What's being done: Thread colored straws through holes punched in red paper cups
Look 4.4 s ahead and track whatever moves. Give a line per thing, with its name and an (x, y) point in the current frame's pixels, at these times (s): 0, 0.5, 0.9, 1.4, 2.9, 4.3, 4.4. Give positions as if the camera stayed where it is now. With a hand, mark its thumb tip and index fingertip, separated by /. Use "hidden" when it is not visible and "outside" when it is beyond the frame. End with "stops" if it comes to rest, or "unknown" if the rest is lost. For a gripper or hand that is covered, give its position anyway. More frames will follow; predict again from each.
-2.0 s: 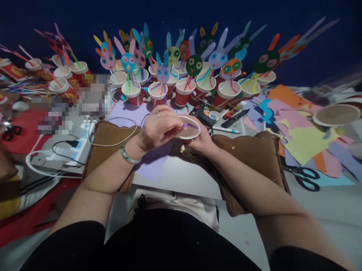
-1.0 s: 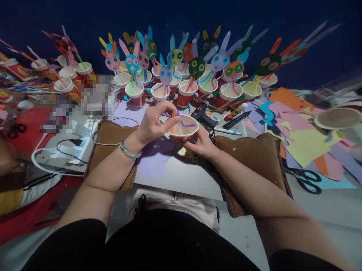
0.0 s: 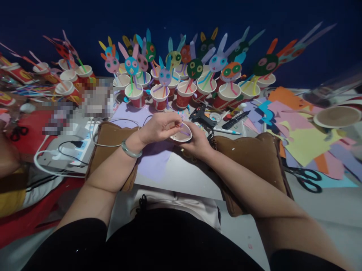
orange straw: hidden hidden hidden hidden (183, 125) (181, 135) (180, 135)
left hand: (183, 128)/(178, 127) (179, 126)/(174, 124) (180, 123)/(172, 122) (188, 130)/(180, 129) (183, 129)/(180, 128) unknown
right hand: (173, 143)/(175, 124) (174, 139)/(177, 124) (176, 138)/(182, 117) (178, 130)/(179, 131) (184, 129)/(185, 133) (184, 132)/(185, 135) (184, 132)/(185, 136)

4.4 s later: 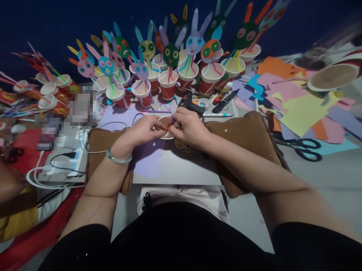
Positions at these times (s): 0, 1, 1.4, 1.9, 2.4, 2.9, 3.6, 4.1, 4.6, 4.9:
red paper cup: (166, 129) (170, 125) (168, 125) (168, 124) (167, 125) (168, 125) (166, 121) stops
orange straw: (167, 128) (173, 112) (174, 113) (176, 117) (172, 123) (170, 121) (179, 119) (178, 125) (181, 120) (182, 119)
purple straw: (172, 120) (181, 108) (183, 112) (182, 116) (178, 122) (174, 118) (188, 119) (189, 125) (189, 115) (193, 117)
left hand: (165, 132)/(163, 135) (168, 118)/(165, 119) (167, 114)/(165, 111) (169, 125)/(165, 118) (173, 136)/(170, 120) (174, 137)/(170, 121) (178, 134)/(173, 114) (180, 134)/(173, 113) (180, 134)/(178, 116) (178, 134)/(178, 115)
right hand: (170, 125)/(172, 128) (174, 118)/(177, 120) (175, 120)/(178, 119) (174, 120)/(173, 120) (169, 128)/(171, 124) (166, 123)/(165, 124) (168, 118)/(169, 119) (164, 126)/(166, 123) (166, 125)/(167, 123) (166, 122)/(168, 122)

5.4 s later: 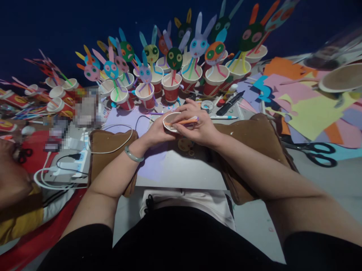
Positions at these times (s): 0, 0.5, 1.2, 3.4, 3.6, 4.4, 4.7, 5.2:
red paper cup: (173, 123) (176, 122) (176, 116) (178, 122) (178, 121) (172, 127) (172, 128) (176, 133)
orange straw: (187, 121) (184, 118) (175, 110) (177, 114) (178, 117) (169, 122) (169, 123) (174, 130)
purple straw: (196, 118) (194, 115) (180, 109) (181, 112) (187, 114) (175, 118) (177, 120) (183, 124)
left hand: (182, 138)/(182, 119) (171, 122)/(169, 119) (164, 122)/(163, 123) (178, 135)/(173, 127) (177, 135)/(172, 121) (177, 140)/(178, 120) (177, 140)/(178, 123) (178, 148)/(180, 129)
right hand: (172, 125)/(171, 125) (173, 120)/(172, 120) (187, 103)/(184, 104) (183, 113)/(192, 117) (181, 116)/(192, 120) (180, 117)/(189, 121) (176, 125)/(181, 116) (176, 128)/(178, 129)

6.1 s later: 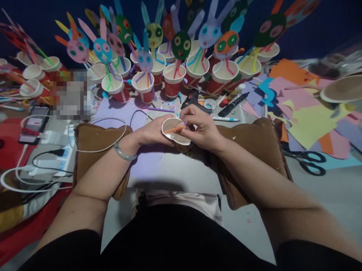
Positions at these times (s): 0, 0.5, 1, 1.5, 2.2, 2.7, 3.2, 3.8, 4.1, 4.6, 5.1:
red paper cup: (175, 132) (175, 131) (175, 129) (174, 127) (173, 126) (179, 119) (194, 108) (191, 108) (189, 106) (192, 108) (187, 109)
orange straw: (175, 129) (176, 128) (175, 127) (176, 125) (173, 125) (184, 114) (193, 89) (191, 89) (192, 88) (193, 90) (190, 89)
purple straw: (183, 125) (188, 123) (186, 124) (188, 120) (186, 121) hidden hidden hidden hidden hidden hidden
left hand: (177, 147)/(180, 125) (178, 145)/(179, 125) (179, 145)/(179, 125) (177, 143)/(177, 121) (177, 141)/(177, 118) (176, 138)/(178, 112) (174, 117)/(168, 111) (171, 115)/(171, 113) (168, 112)/(167, 111) (172, 115)/(170, 111) (167, 114)/(165, 113)
right hand: (174, 130)/(179, 131) (174, 130)/(182, 130) (175, 126)/(182, 128) (178, 123)/(180, 125) (176, 125)/(174, 125) (178, 118)/(182, 117) (191, 100)/(189, 92) (186, 105)/(190, 96) (186, 105)/(190, 95) (187, 104)/(189, 96) (185, 109)/(186, 100)

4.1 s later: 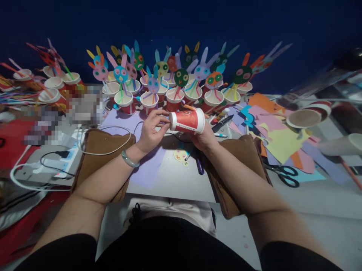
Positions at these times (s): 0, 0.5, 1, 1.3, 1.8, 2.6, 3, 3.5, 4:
red paper cup: (187, 121) (189, 123) (186, 123) (178, 116) (164, 108) (174, 125) (174, 123) (174, 124) (171, 125)
orange straw: (189, 108) (191, 109) (188, 108) (189, 108) (190, 107) (180, 114) (175, 110) hidden hidden
left hand: (170, 124)/(169, 124) (173, 127)/(172, 124) (170, 126)/(168, 125) (163, 117)/(160, 117) (155, 108)/(159, 102) (162, 120)/(158, 120) (162, 122)/(163, 122) (165, 120)/(161, 120) (163, 117)/(160, 117)
right hand: (185, 120)/(188, 113) (186, 119)/(187, 113) (184, 123)/(184, 116) (188, 116)/(187, 120) (211, 110)/(204, 115) (200, 112)/(194, 115) (173, 136)/(182, 118) (171, 137)/(178, 117) (170, 143)/(174, 117)

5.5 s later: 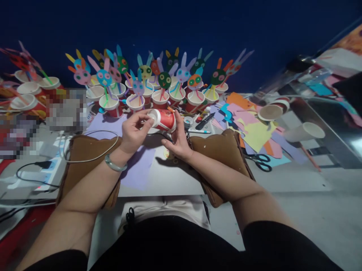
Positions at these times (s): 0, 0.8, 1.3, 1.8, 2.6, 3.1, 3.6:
red paper cup: (162, 120) (145, 114) (145, 113) (145, 114) (149, 118) (153, 123) (160, 138)
left hand: (154, 120)/(151, 119) (132, 108)/(131, 109) (135, 106)/(131, 107) (139, 105)/(131, 107) (142, 110)/(135, 110) (145, 117)/(139, 114) (155, 132)/(153, 130)
right hand: (162, 142)/(175, 107) (160, 143)/(154, 130) unknown

